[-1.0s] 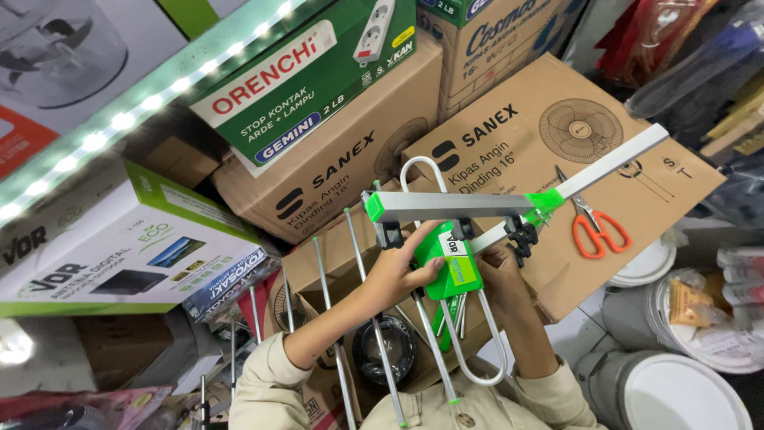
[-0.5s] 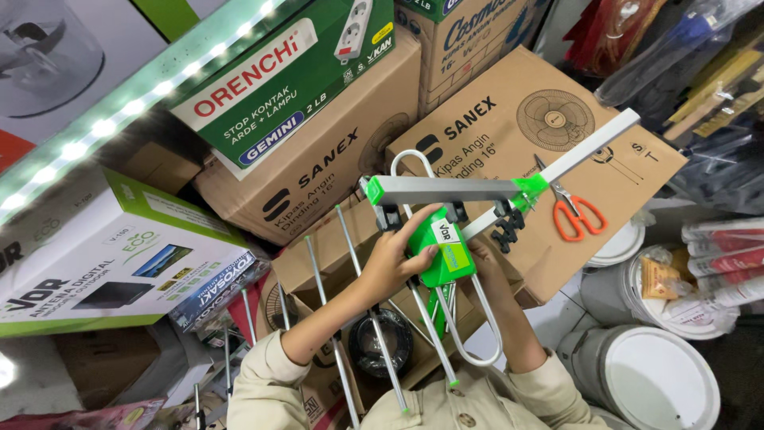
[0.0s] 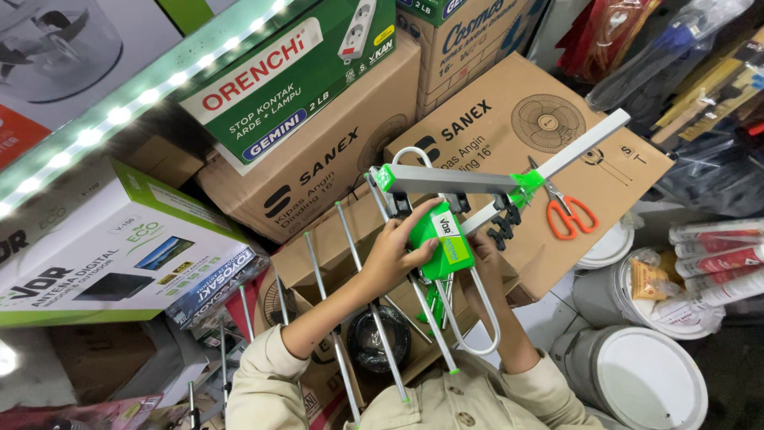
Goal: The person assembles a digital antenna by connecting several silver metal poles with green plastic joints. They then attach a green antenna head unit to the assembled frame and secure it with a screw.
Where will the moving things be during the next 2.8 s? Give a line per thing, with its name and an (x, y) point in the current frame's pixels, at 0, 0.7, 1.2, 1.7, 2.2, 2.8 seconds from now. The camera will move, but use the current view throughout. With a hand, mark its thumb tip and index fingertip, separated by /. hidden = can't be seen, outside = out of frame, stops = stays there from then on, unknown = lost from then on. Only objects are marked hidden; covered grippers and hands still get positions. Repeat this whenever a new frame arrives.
silver antenna with green head unit: (439, 244) (441, 240) (469, 242) (480, 243) (502, 254) (525, 210)
left hand: (438, 248)/(437, 204) (439, 242)/(440, 193) (465, 241)/(465, 192) (462, 287)/(452, 221) (427, 333)/(405, 298) (410, 388)/(402, 320)
right hand: (458, 244)/(454, 227) (519, 229)/(528, 221) (507, 203)/(536, 168) (542, 166)/(553, 161) (587, 172)/(621, 156) (619, 158)/(658, 154)

